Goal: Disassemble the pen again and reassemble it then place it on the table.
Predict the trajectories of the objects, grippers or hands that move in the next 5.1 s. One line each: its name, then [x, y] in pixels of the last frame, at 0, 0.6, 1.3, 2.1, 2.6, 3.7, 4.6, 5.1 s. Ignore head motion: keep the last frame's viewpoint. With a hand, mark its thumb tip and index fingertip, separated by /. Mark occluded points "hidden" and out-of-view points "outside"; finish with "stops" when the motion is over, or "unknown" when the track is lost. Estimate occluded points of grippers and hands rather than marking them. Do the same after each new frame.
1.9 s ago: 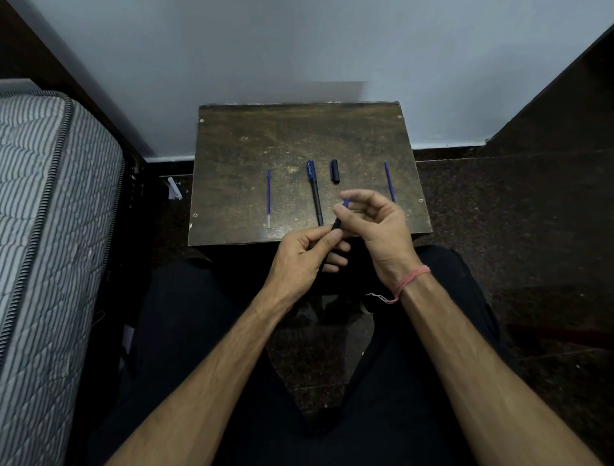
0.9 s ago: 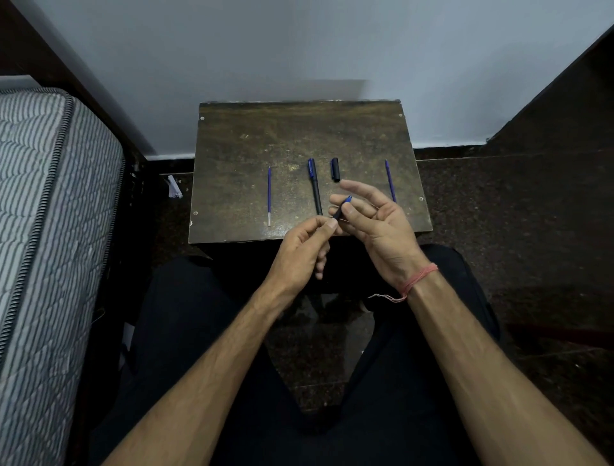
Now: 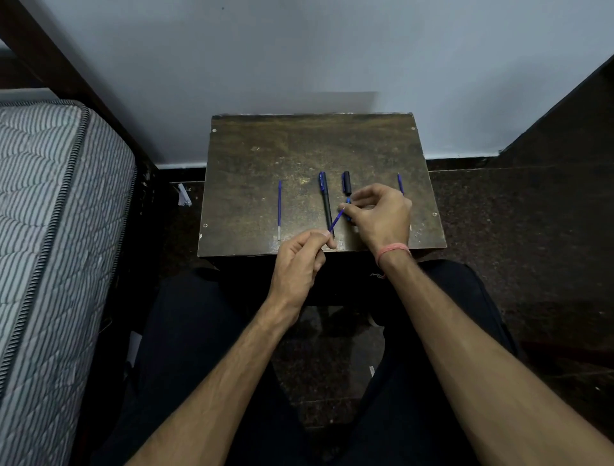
black pen barrel: [319, 246] [318, 247] [319, 255] [311, 258] [293, 249] [320, 243] [320, 247] [329, 243]
blue ink refill: [334, 224] [331, 220] [338, 224] [361, 190] [288, 203] [285, 211] stops
blue ink refill: [402, 190] [402, 190] [402, 190] [402, 190] [402, 190] [402, 194] [373, 228] [372, 221]
left hand: [325, 233]/[336, 248] [323, 230]/[334, 245] [326, 232]/[336, 251] [309, 230]/[338, 249] [288, 234]/[308, 255] [318, 236]/[337, 234] [320, 237]/[336, 234] [328, 236]/[340, 227]
right hand: [339, 206]/[351, 201] [352, 207]/[347, 218] [333, 227]/[337, 226] [354, 201]/[353, 195] [282, 217]/[292, 212] [396, 210]/[397, 201] [385, 242]/[373, 240] [367, 243]/[371, 224]

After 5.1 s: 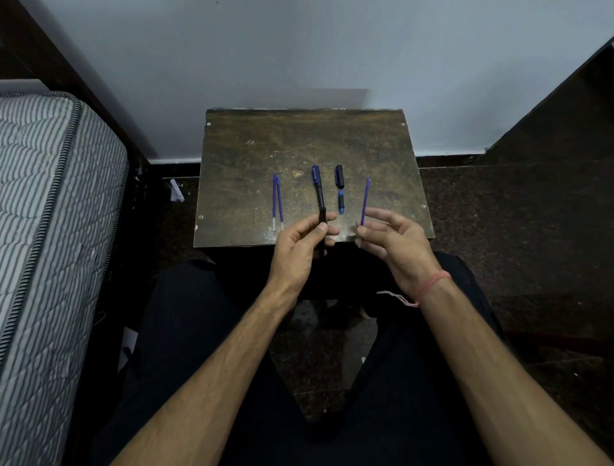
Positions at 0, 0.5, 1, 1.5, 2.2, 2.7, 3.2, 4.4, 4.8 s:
black pen barrel: [322, 233] [335, 244] [334, 252] [333, 250] [327, 245] [326, 244] [331, 249] stops
black pen grip section with blue tip: [341, 201] [341, 201] [341, 201] [341, 201] [345, 202] [355, 219] [378, 195] [347, 209] [353, 212]
blue ink refill: [364, 208] [374, 187] [347, 204] [345, 221] [336, 216] [334, 216] [351, 223] hidden hidden
left hand: [322, 226]/[333, 218] [344, 238]/[347, 219] [342, 242]/[348, 234] [341, 243]/[348, 232] [336, 240]/[338, 230] [335, 239]/[337, 232] [341, 247]/[341, 235] [333, 238]/[342, 233] [336, 239]/[345, 235]
right hand: [359, 233]/[363, 215] [357, 210]/[360, 198] [340, 226]/[341, 220] [348, 212]/[347, 210] [343, 215]/[341, 208] [356, 229]/[357, 220] [377, 199]/[372, 194] [350, 213]/[342, 202] [350, 210]/[345, 196]

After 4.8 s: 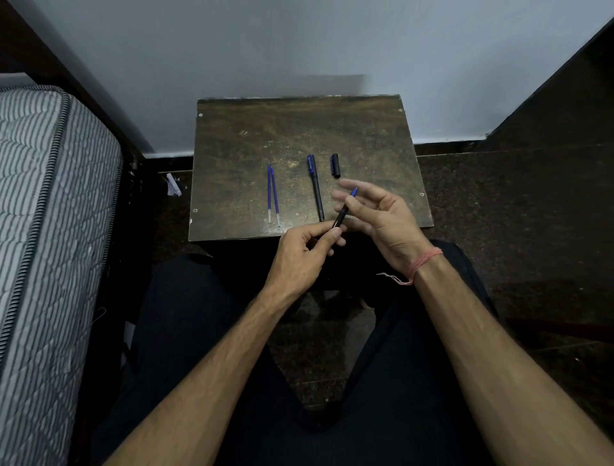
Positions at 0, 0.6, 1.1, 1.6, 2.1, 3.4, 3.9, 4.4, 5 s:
black pen grip section with blue tip: [349, 202] [345, 201] [342, 195] [344, 202] [345, 204] [326, 191] [348, 212] [341, 210] hidden
black and blue pen cap: [335, 165] [335, 165] [335, 165] [335, 165] [335, 165] [351, 228] [363, 188] [360, 186] [342, 198]
left hand: [333, 230]/[342, 226] [333, 230]/[342, 225] [331, 227]/[340, 225] [334, 230]/[345, 229] [341, 230]/[351, 227] [328, 218]/[335, 216] [332, 236]/[335, 234] [329, 234]/[329, 225] [327, 229]/[335, 226]
right hand: [347, 199]/[341, 185] [341, 201]/[352, 184] [349, 192]/[340, 183] [342, 199]/[335, 193] [345, 194]/[335, 199] [358, 231]/[345, 225] [364, 192]/[358, 178] [361, 191]/[358, 171] [339, 204]/[334, 194]

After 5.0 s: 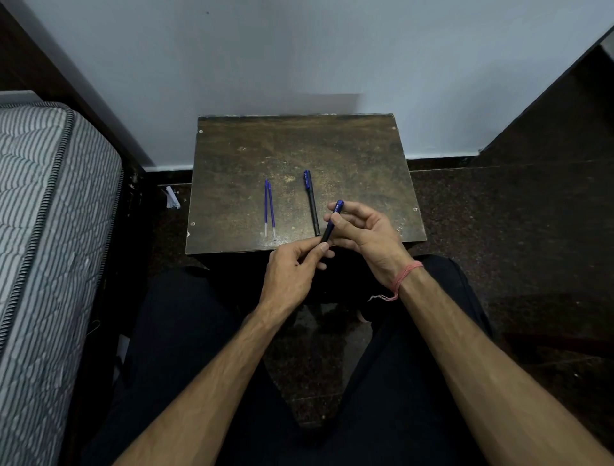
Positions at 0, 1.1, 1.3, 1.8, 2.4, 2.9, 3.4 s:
black pen barrel: [319, 252] [326, 247] [325, 247] [320, 251] [321, 250] [339, 218] [328, 207]
black and blue pen cap: [336, 212] [329, 206] [328, 206] [331, 209] [328, 205] [339, 183] [321, 185]
left hand: [322, 243]/[330, 240] [323, 238]/[337, 244] [322, 239]/[336, 246] [321, 241]/[333, 244] [321, 237]/[333, 242] [307, 222]/[307, 220] [274, 203]/[257, 199]
right hand: [334, 219]/[328, 208] [312, 283]/[328, 186] [314, 275]/[322, 188] [320, 273]/[328, 190] [319, 276]/[329, 189] [327, 225]/[340, 189] [323, 203]/[331, 203]

